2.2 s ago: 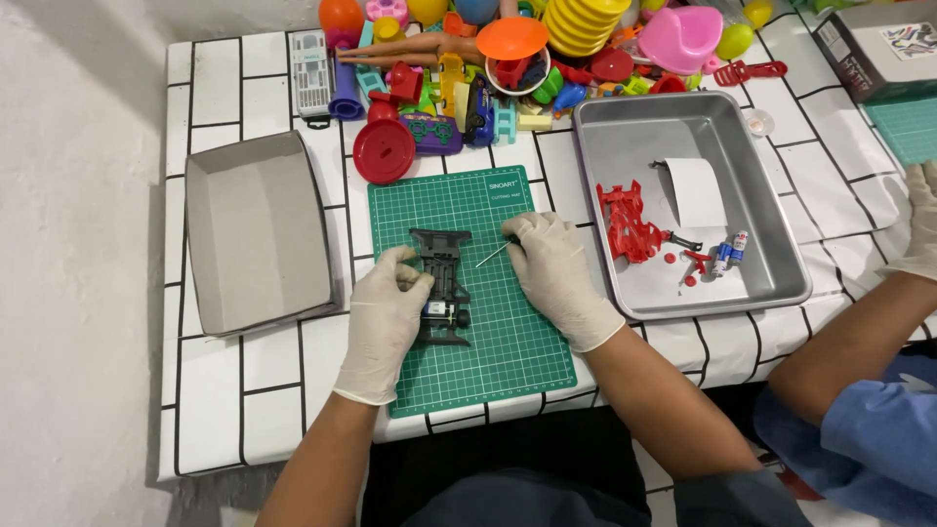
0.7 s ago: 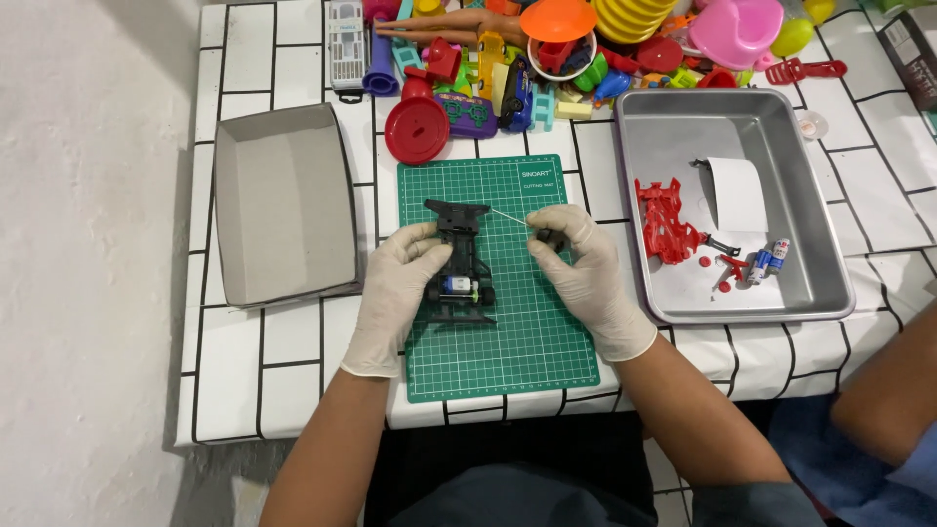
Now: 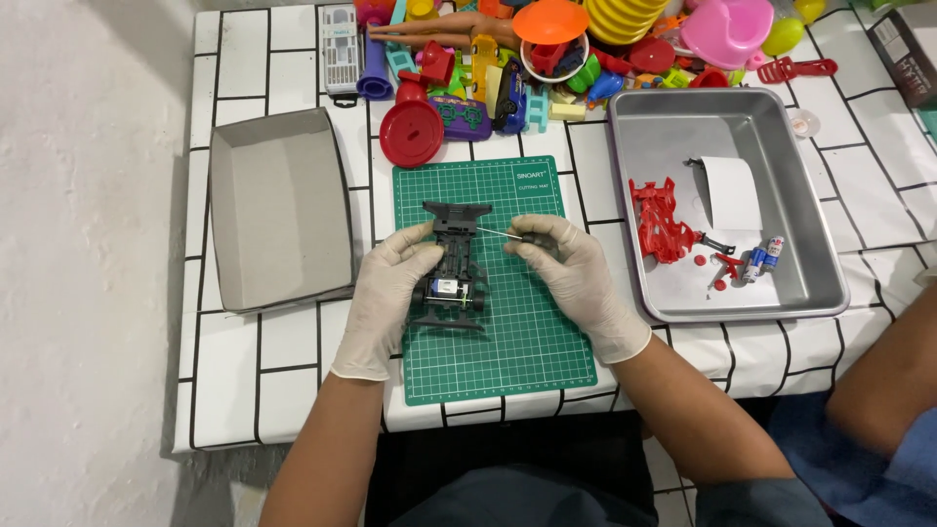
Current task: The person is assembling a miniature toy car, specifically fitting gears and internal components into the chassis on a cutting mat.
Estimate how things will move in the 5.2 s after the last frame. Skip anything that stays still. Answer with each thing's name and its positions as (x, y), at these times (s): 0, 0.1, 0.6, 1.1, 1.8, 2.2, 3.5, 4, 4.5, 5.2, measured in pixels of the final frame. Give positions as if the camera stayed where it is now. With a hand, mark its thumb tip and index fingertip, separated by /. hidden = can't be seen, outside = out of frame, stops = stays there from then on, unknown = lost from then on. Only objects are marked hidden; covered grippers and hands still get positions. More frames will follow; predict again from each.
black toy car chassis: (452, 268) (452, 266) (473, 272) (485, 272) (496, 273) (501, 267) (476, 247) (447, 210) (441, 210) (441, 202)
metal axle with black wheel: (520, 239) (518, 234) (510, 239) (517, 235) (509, 227) (500, 222) hidden hidden hidden hidden
small black wheel: hidden hidden hidden hidden hidden hidden hidden (551, 244) (528, 234) (488, 234)
left hand: (448, 251)/(436, 222) (442, 250)/(430, 222) (470, 260)/(458, 225) (484, 261)/(467, 226) (493, 267)/(478, 233) (483, 282)/(493, 252) (443, 232)/(470, 217) (421, 239)/(446, 181) (432, 235)/(435, 192) (439, 210)/(445, 190)
right hand: (514, 246)/(514, 222) (520, 242)/(516, 213) (515, 241)/(516, 218) (520, 234)/(519, 217) (502, 256)/(515, 214) (508, 250)/(498, 207) (474, 249)/(440, 231) (548, 256)/(543, 229) (527, 246)/(510, 220) (487, 245)/(485, 216)

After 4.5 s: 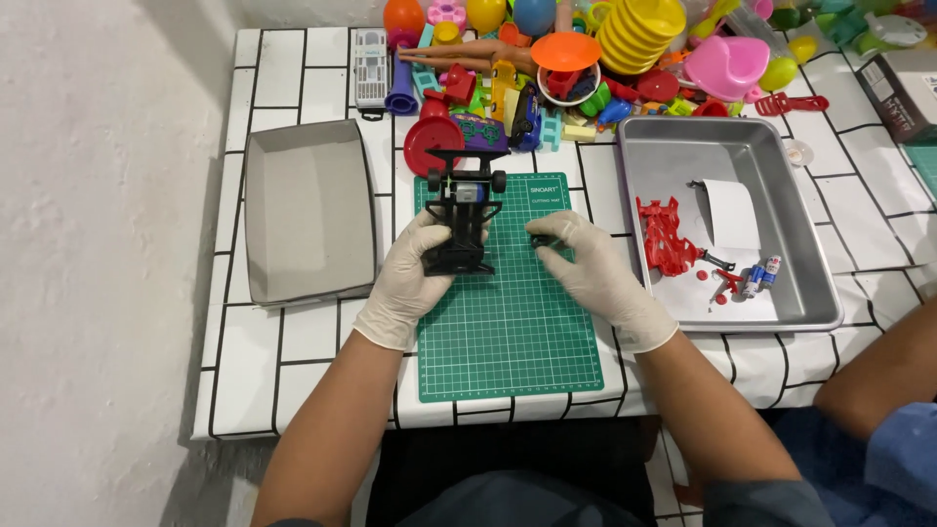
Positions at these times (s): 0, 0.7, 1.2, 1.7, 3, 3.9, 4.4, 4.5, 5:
small black wheel: (542, 240) (504, 239) (502, 241) (501, 242) (507, 249) stops
left hand: (455, 235)/(459, 196) (460, 214)/(466, 196) (463, 211)/(475, 200) (463, 217)/(473, 200) (480, 227)/(491, 204) (470, 220)/(484, 211) (470, 225)/(485, 212) stops
right hand: (540, 252)/(525, 227) (503, 250)/(502, 222) (504, 247)/(497, 222) (502, 245)/(494, 222) (511, 249)/(499, 232) (506, 254)/(503, 234) (508, 251)/(503, 224) (508, 254)/(506, 228) (502, 258)/(502, 238)

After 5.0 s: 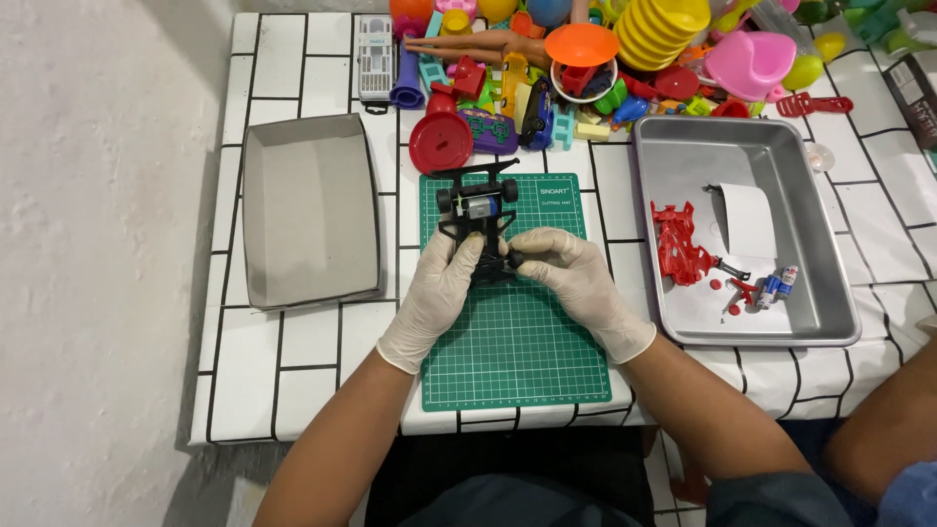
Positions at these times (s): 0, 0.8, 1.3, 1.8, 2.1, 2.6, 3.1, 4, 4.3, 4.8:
left hand: (481, 237)/(496, 217) (480, 226)/(498, 212) (474, 221)/(497, 215) (477, 226)/(489, 204) (474, 225)/(488, 199) (475, 227)/(493, 206) (477, 228)/(493, 209) (477, 228)/(490, 207) (478, 219)/(502, 212) (476, 224)/(499, 221)
right hand: (512, 267)/(513, 246) (511, 256)/(511, 227) (508, 257)/(506, 228) (508, 262)/(507, 237) (505, 264)/(505, 230) (504, 264)/(503, 235) (504, 265)/(504, 239) (505, 267)/(505, 242) (513, 255)/(513, 227) (539, 242)/(521, 255)

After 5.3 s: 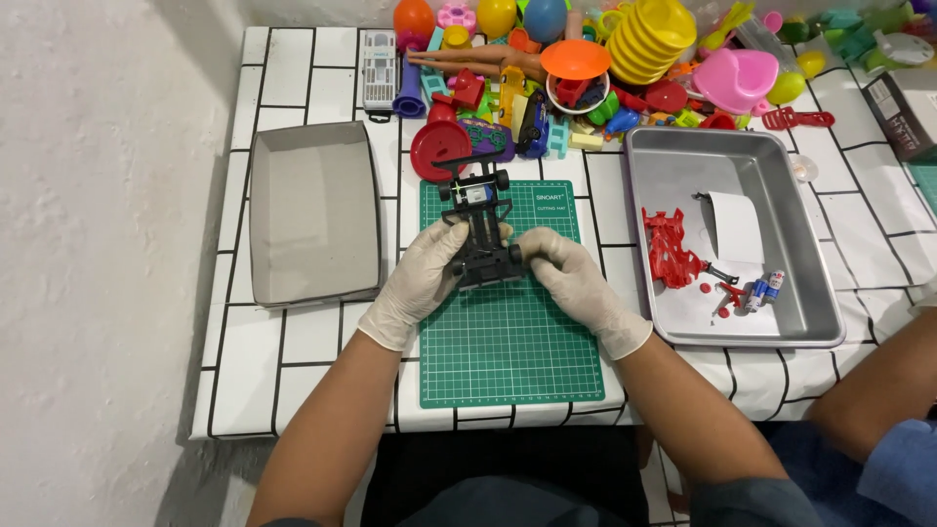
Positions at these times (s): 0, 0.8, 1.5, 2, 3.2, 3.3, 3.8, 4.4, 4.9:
black toy car chassis: (482, 221) (481, 222) (495, 225) (537, 292) (506, 249) stops
metal axle with black wheel: (458, 268) (458, 269) (481, 268) (583, 296) (537, 216) (537, 218) (536, 216) (534, 213) (532, 208)
small black wheel: (515, 255) (516, 255) (531, 248) (544, 248) (484, 213) (484, 213) (483, 212) stops
red toy car body shell: (671, 249) (671, 249) (671, 249) (671, 249) (671, 249) (671, 249) (671, 249) (666, 242) (703, 221)
left hand: (469, 221)/(491, 217) (468, 222)/(491, 213) (483, 229)/(494, 213) (488, 253)/(527, 263) (506, 236)/(507, 227) (506, 237)/(507, 228) (503, 237)/(503, 227) (508, 240)/(505, 230) (494, 231)/(490, 232)
right hand: (534, 263)/(514, 257) (526, 250)/(512, 245) (519, 273)/(519, 260) (574, 247)/(572, 218) (551, 228)/(561, 192) (556, 231)/(558, 201) (558, 236)/(560, 208) (664, 261)/(693, 253) (709, 235)/(720, 233)

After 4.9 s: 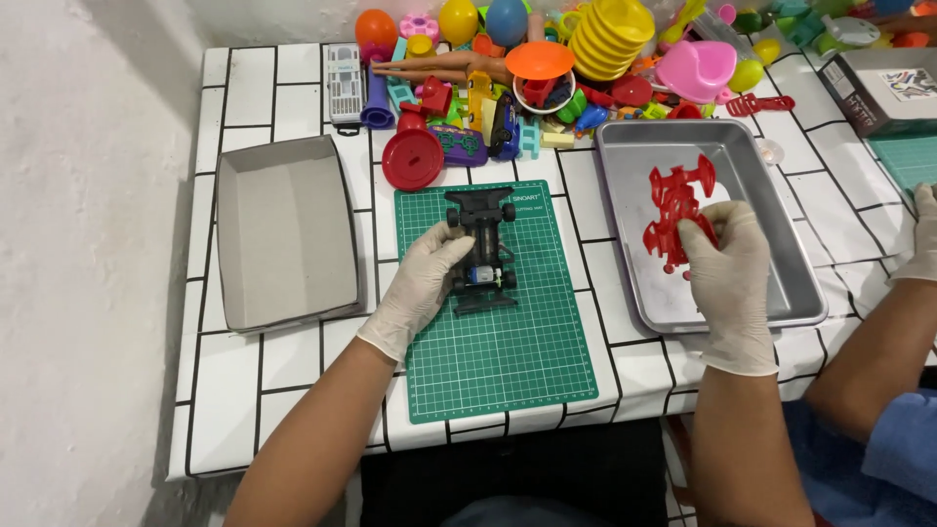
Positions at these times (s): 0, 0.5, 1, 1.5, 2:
black toy car chassis: (482, 250) (460, 240) (455, 240) (459, 235) (470, 244)
metal axle with black wheel: (508, 212) (487, 204) (480, 201) (485, 198) (498, 209)
small black wheel: (452, 218) (431, 205) (426, 204) (429, 200) (444, 209)
red toy car body shell: (679, 212) (547, 210) (510, 250) (514, 260) (511, 250)
left hand: (471, 239)/(468, 240) (459, 218)/(458, 220) (447, 213)/(452, 220) (450, 215)/(456, 214) (452, 227)/(471, 224)
right hand: (686, 225)/(697, 223) (554, 222)/(555, 196) (521, 275)/(511, 251) (511, 311)/(503, 257) (481, 285)/(478, 252)

